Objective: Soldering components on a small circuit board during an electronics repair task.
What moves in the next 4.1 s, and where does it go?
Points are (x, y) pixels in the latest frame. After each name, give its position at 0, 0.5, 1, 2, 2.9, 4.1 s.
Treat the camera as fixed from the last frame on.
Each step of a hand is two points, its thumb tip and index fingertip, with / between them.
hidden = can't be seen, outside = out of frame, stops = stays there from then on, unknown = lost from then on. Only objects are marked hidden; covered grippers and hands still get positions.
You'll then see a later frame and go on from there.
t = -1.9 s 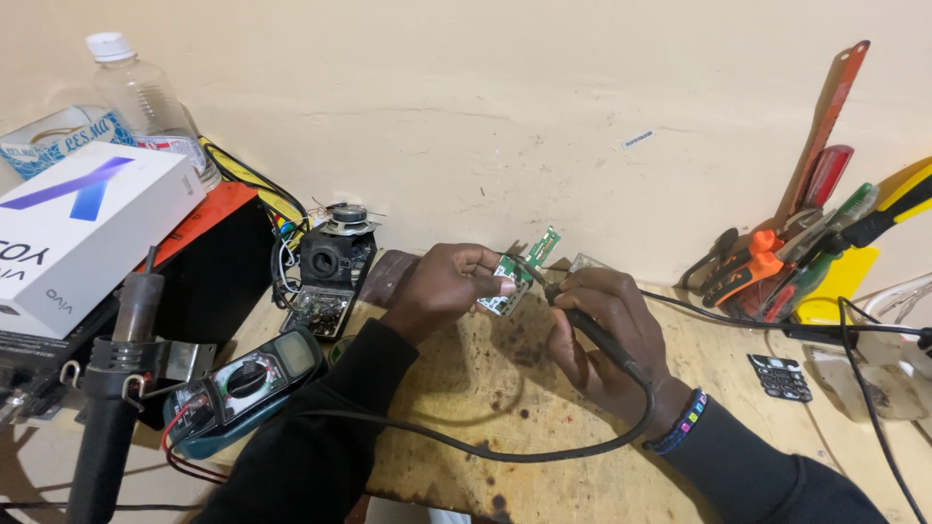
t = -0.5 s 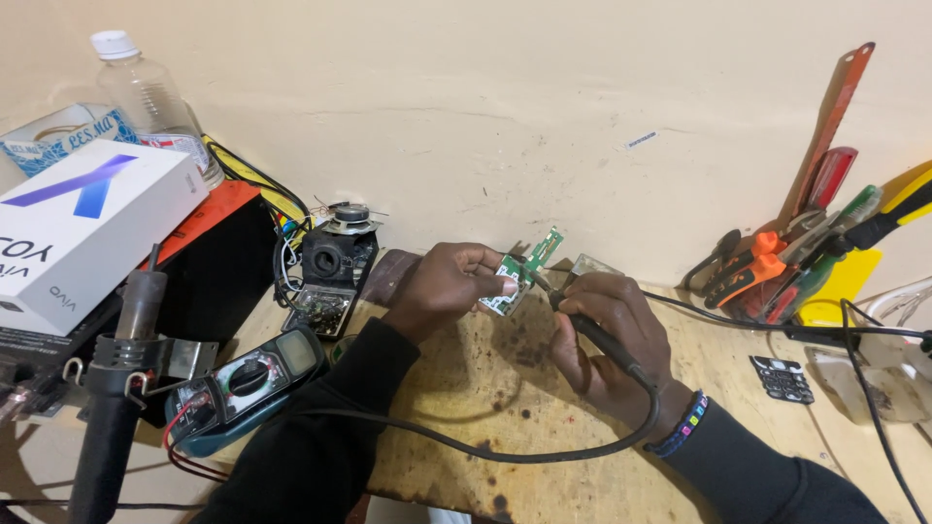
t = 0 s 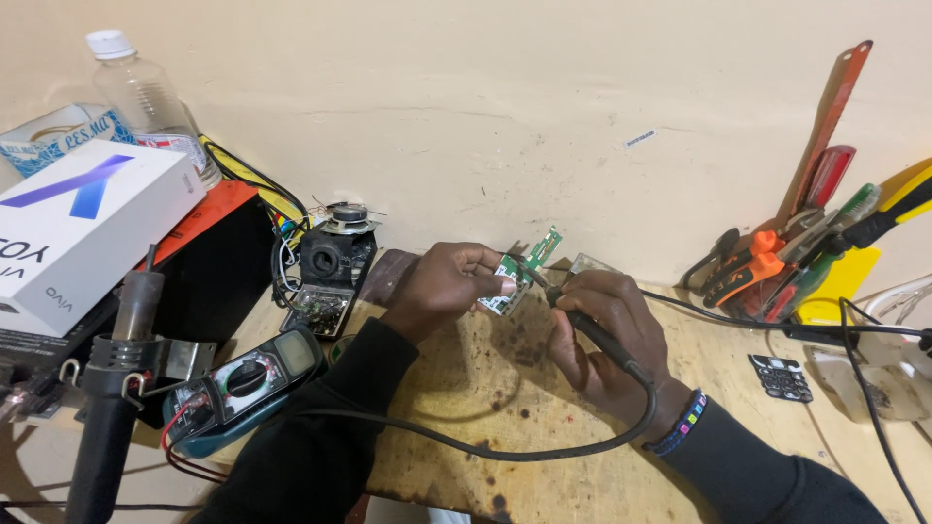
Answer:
small green circuit board: (520, 271) (520, 271) (520, 271) (520, 272) (519, 273) (522, 373)
black corded soldering iron: (582, 322) (582, 322) (583, 324) (584, 325) (584, 326) (449, 207)
left hand: (514, 283)/(511, 274) (515, 282)/(511, 273) (513, 282)/(510, 272) (513, 281)/(510, 273) (515, 283)/(512, 273) (555, 361)/(518, 334)
right hand: (559, 307)/(561, 302) (558, 309)/(560, 302) (558, 307)/(560, 303) (560, 308)/(560, 303) (561, 312)/(561, 306) (408, 222)/(420, 237)

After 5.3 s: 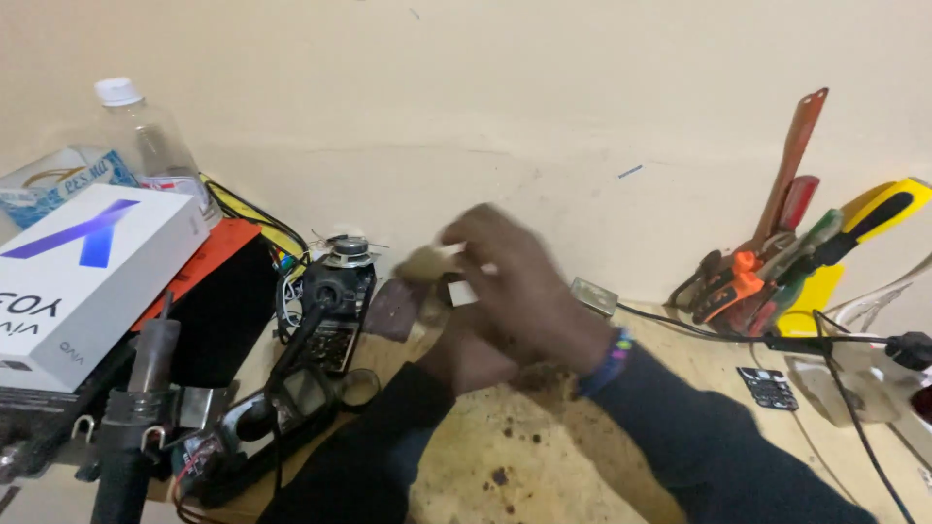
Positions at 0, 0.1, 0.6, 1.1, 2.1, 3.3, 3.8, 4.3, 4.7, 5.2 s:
left hand: (550, 328)/(536, 318) (547, 314)/(532, 307) (564, 316)/(558, 292) (567, 315)/(569, 291) (553, 315)/(566, 271) (554, 317)/(562, 269) (557, 315)/(566, 268) stops
right hand: (453, 259)/(439, 236) (551, 238)/(547, 223) (602, 277)/(586, 266) (612, 277)/(591, 272) stops

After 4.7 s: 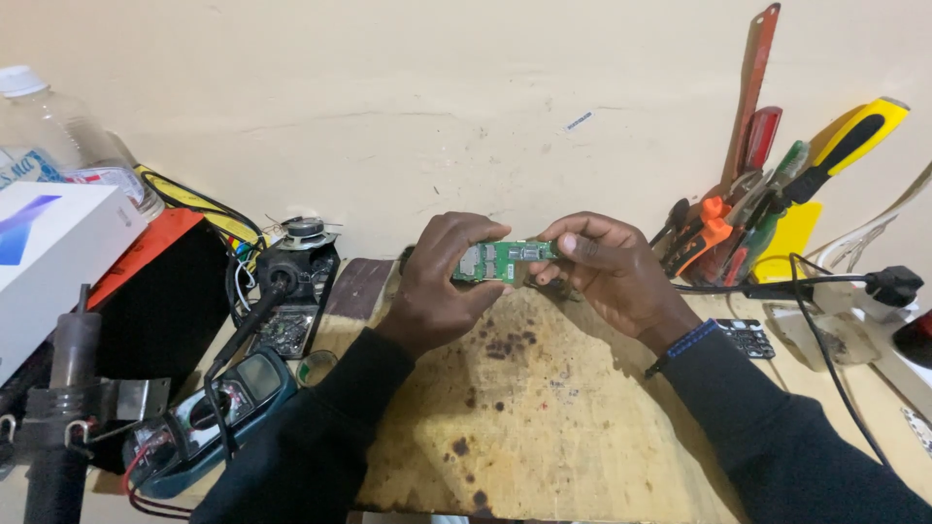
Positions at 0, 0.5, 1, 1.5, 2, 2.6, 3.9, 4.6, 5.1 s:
small green circuit board: (504, 259) (505, 260) (506, 262) (514, 253) (512, 275) (509, 290) (523, 278) (532, 291) (540, 269)
left hand: (507, 284)/(504, 232) (510, 285)/(505, 233) (510, 287)/(509, 238) (508, 269)/(515, 243) (505, 269)/(516, 258) (514, 280)/(521, 261) (488, 269)/(501, 280) (529, 282)/(515, 299) (488, 264)/(492, 249)
right hand: (563, 243)/(545, 238) (561, 240)/(546, 236) (564, 242)/(546, 237) (565, 240)/(540, 226) (553, 243)/(542, 243) (543, 252)/(534, 251) (547, 278)/(536, 268) (545, 255)/(526, 230) (562, 257)/(553, 223)

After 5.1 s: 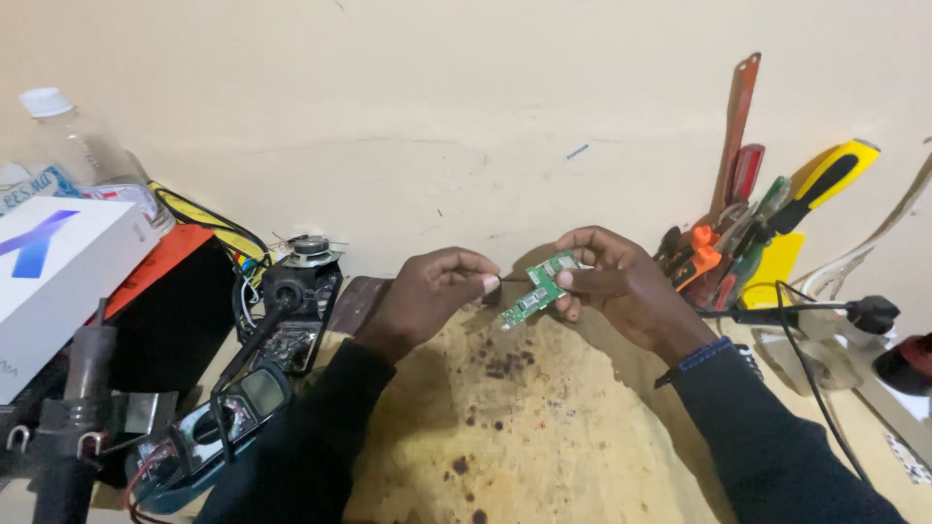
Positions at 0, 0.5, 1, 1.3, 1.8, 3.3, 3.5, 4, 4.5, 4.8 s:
small green circuit board: (540, 290) (539, 283) (530, 280) (530, 273) (529, 285) (526, 288) (522, 291) (504, 302) stops
left hand: (491, 284)/(495, 269) (491, 307)/(507, 299) (479, 293)/(491, 283) (478, 275)/(484, 255) (477, 272)/(490, 253) (480, 272)/(489, 252) (479, 273)/(488, 253) (483, 273)/(490, 257) stops
right hand: (561, 279)/(553, 246) (562, 279)/(559, 246) (549, 286)/(553, 250) (548, 289)/(549, 266) (535, 311)/(538, 293) (527, 323)/(527, 296) (525, 327)/(526, 295) (509, 343)/(509, 305) (513, 324)/(504, 303) (511, 318)/(507, 299)

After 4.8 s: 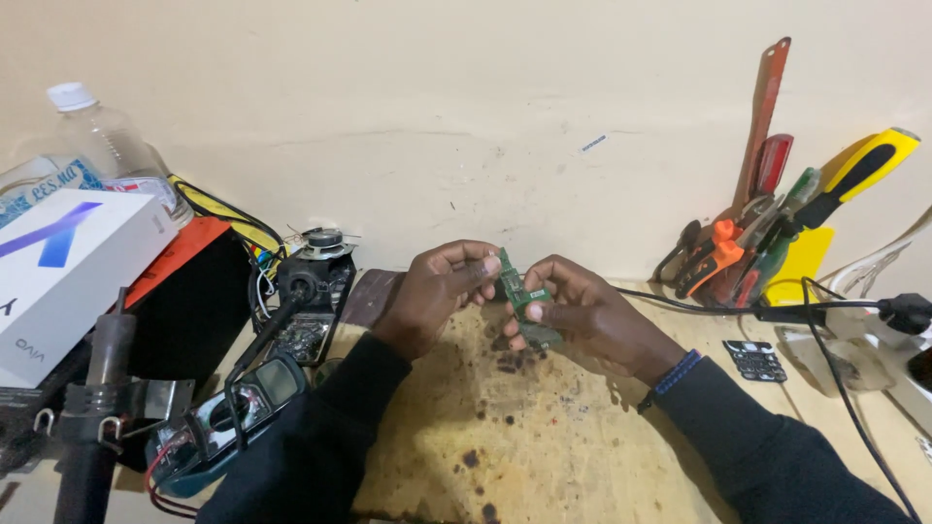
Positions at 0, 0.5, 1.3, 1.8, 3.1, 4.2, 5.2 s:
small green circuit board: (523, 300) (519, 308) (515, 311) (517, 321) (574, 364) (571, 373) (551, 367)
small metal transformer block: hidden (573, 272) (573, 272) (573, 272) (569, 288) (600, 337) (603, 328)
left hand: (493, 263)/(499, 255) (491, 264)/(495, 263) (488, 260)/(494, 249) (484, 277)/(493, 268) (532, 389)/(539, 360) (526, 385)/(533, 366) (549, 259)/(547, 266)
right hand: (523, 313)/(518, 294) (520, 316)/(516, 296) (511, 325)/(509, 299) (530, 327)/(516, 314) (580, 311)/(563, 261) (623, 352)/(566, 338) (608, 252)/(601, 259)

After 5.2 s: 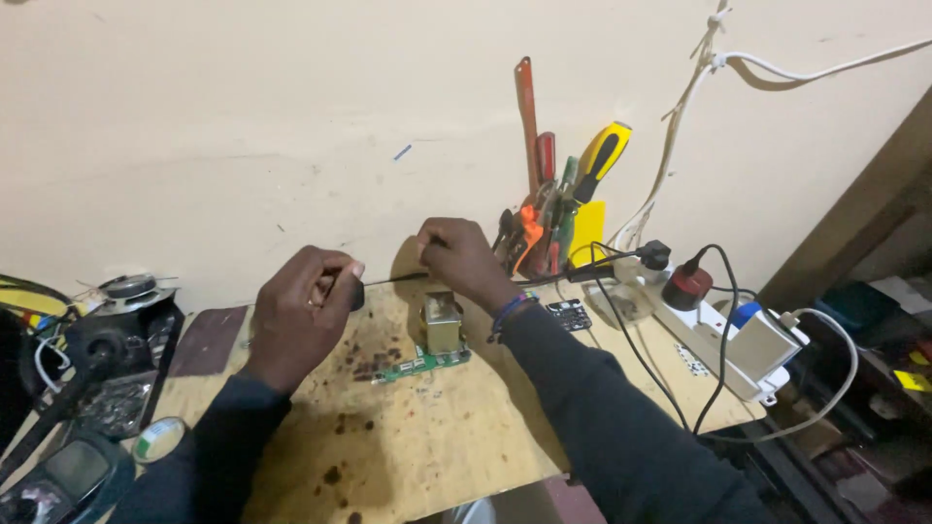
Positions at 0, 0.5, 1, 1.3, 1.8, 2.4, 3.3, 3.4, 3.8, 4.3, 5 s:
thin metal tweezers: hidden hidden hidden (554, 198) (534, 179) (495, 240) (444, 319) (446, 315) (439, 317) hidden hidden
left hand: (352, 267)/(354, 274) (192, 235)/(197, 220) (364, 295)/(367, 282) (359, 300)/(362, 290) (361, 304)/(359, 290) (347, 326)/(357, 318) stops
right hand: (425, 247)/(420, 254) (436, 241)/(419, 245) (422, 241)/(413, 234) (544, 207)/(560, 194) (538, 169)/(542, 163) (420, 363)/(411, 365) (419, 365)/(408, 368) (419, 366)/(412, 370) (407, 360)/(404, 369) (412, 330)/(389, 352) (400, 353)/(382, 360)

